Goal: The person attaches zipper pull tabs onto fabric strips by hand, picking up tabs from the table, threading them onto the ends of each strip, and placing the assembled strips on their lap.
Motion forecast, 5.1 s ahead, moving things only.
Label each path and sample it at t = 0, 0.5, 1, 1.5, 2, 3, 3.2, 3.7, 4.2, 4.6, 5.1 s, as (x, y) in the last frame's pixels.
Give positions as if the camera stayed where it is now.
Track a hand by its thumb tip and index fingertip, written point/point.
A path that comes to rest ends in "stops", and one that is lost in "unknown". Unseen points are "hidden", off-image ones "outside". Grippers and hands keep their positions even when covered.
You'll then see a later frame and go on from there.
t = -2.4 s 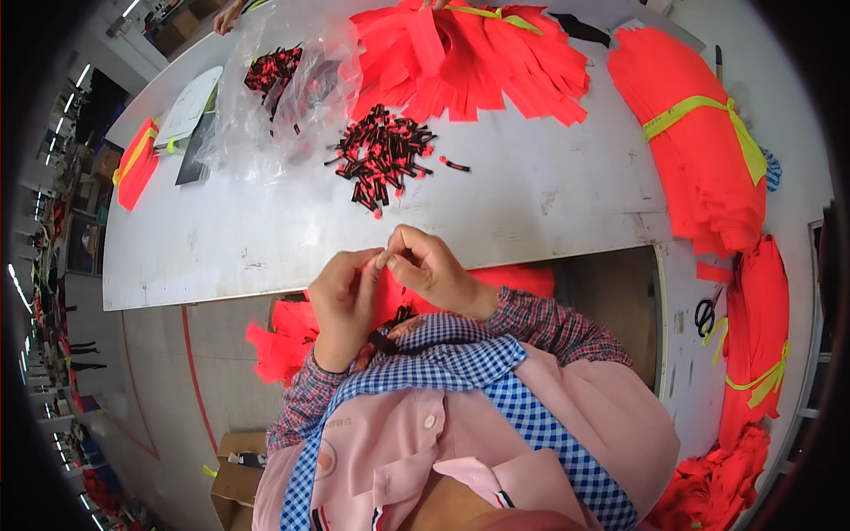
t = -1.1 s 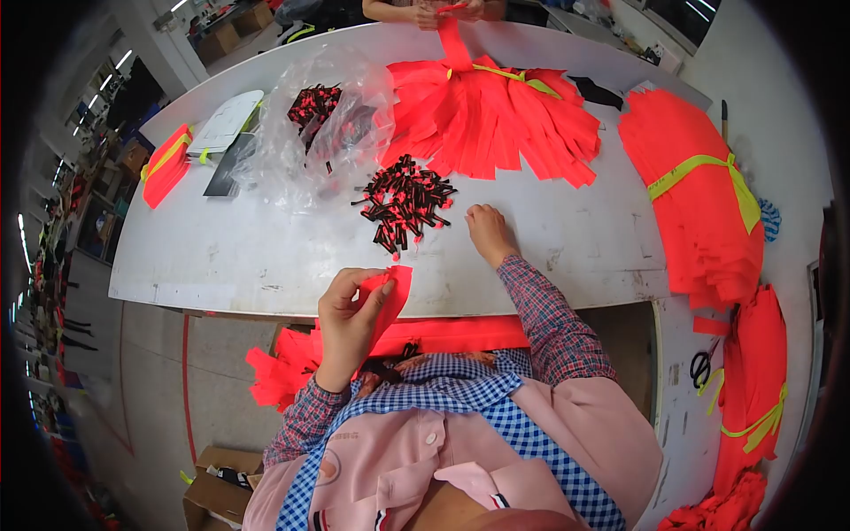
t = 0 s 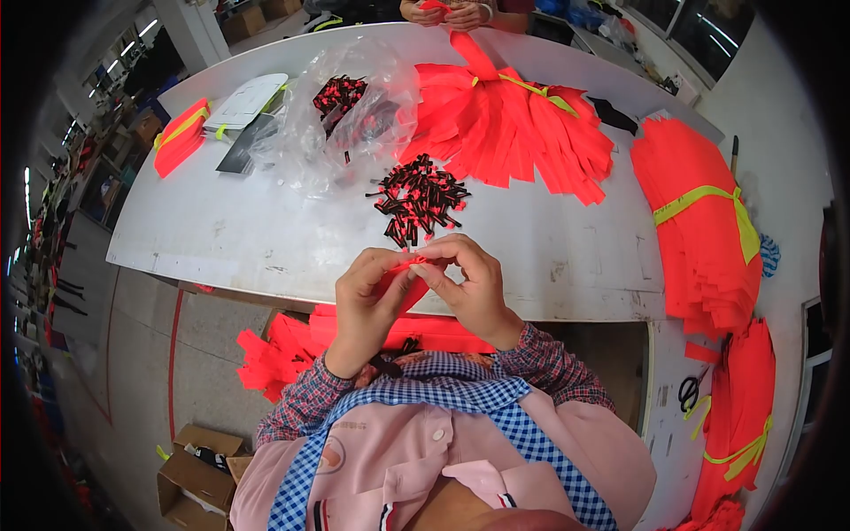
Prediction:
red fabric zipper strip: (405, 289) (408, 300) (390, 319) (377, 325) (389, 326) (382, 330) (382, 311) (388, 321) stops
black and red zipper pull tab: hidden hidden (407, 286) (397, 300) (410, 308) (400, 310) (422, 295) (419, 306) (415, 319) stops
left hand: (409, 273)/(411, 258) (409, 275)/(410, 260) (392, 265)/(393, 236) (390, 278)/(403, 251) (393, 275)/(410, 261) (397, 276)/(410, 263) (397, 284)/(403, 265) (395, 299)/(401, 288) (399, 306)/(406, 291) (403, 304)/(406, 295) (404, 304)/(405, 299)
right hand: (419, 269)/(426, 253) (416, 274)/(424, 259) (421, 266)/(415, 261) (415, 274)/(412, 279) (420, 281)/(414, 283) (416, 282)/(414, 286) (413, 280)/(411, 270) (403, 301)/(407, 285) (404, 306)/(405, 290) (406, 307)/(410, 294) (409, 302)/(414, 293)

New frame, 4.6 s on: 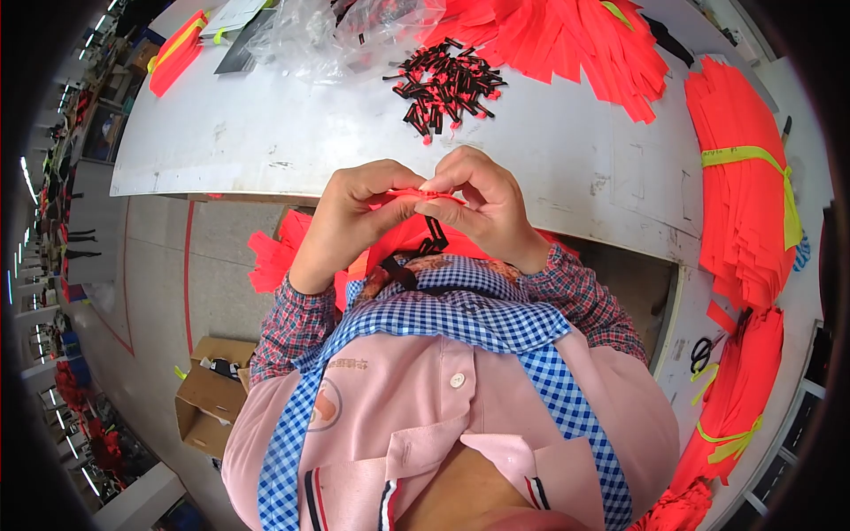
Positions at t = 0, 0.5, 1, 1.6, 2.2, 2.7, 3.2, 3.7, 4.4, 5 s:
red fabric zipper strip: (396, 236) (399, 235) (380, 245) (531, 159) (528, 226) (501, 239) (483, 235) stops
black and red zipper pull tab: (433, 228) (439, 228) (443, 204) (407, 264) hidden hidden hidden hidden hidden hidden
left hand: (420, 204)/(425, 192) (421, 203)/(423, 197) (429, 185)/(431, 179) (410, 251)/(418, 236) (384, 235)/(381, 229) (381, 242)/(380, 223) (392, 228)/(394, 204) (390, 228)/(392, 205) (619, 495)/(644, 501) (595, 520)/(631, 516)
right hand: (424, 208)/(430, 192) (428, 202)/(436, 191) (436, 172)/(437, 171) (654, 99)/(632, 83) (684, 239)/(676, 229) (645, 254)/(646, 256) (574, 114)/(580, 110) (565, 72)/(571, 74) (562, 76)/(567, 72) (575, 82)/(579, 87)

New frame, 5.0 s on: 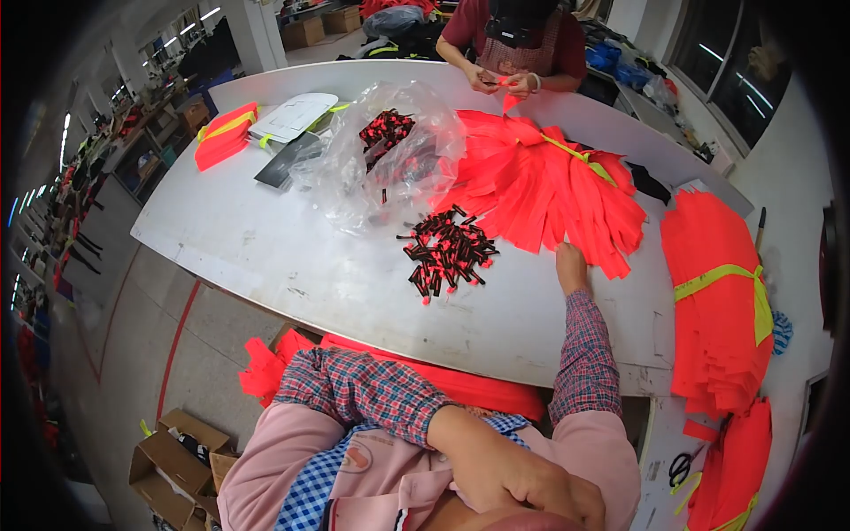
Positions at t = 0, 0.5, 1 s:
right hand: (557, 247)/(560, 252) (566, 272)/(570, 275) (561, 272)/(566, 270)

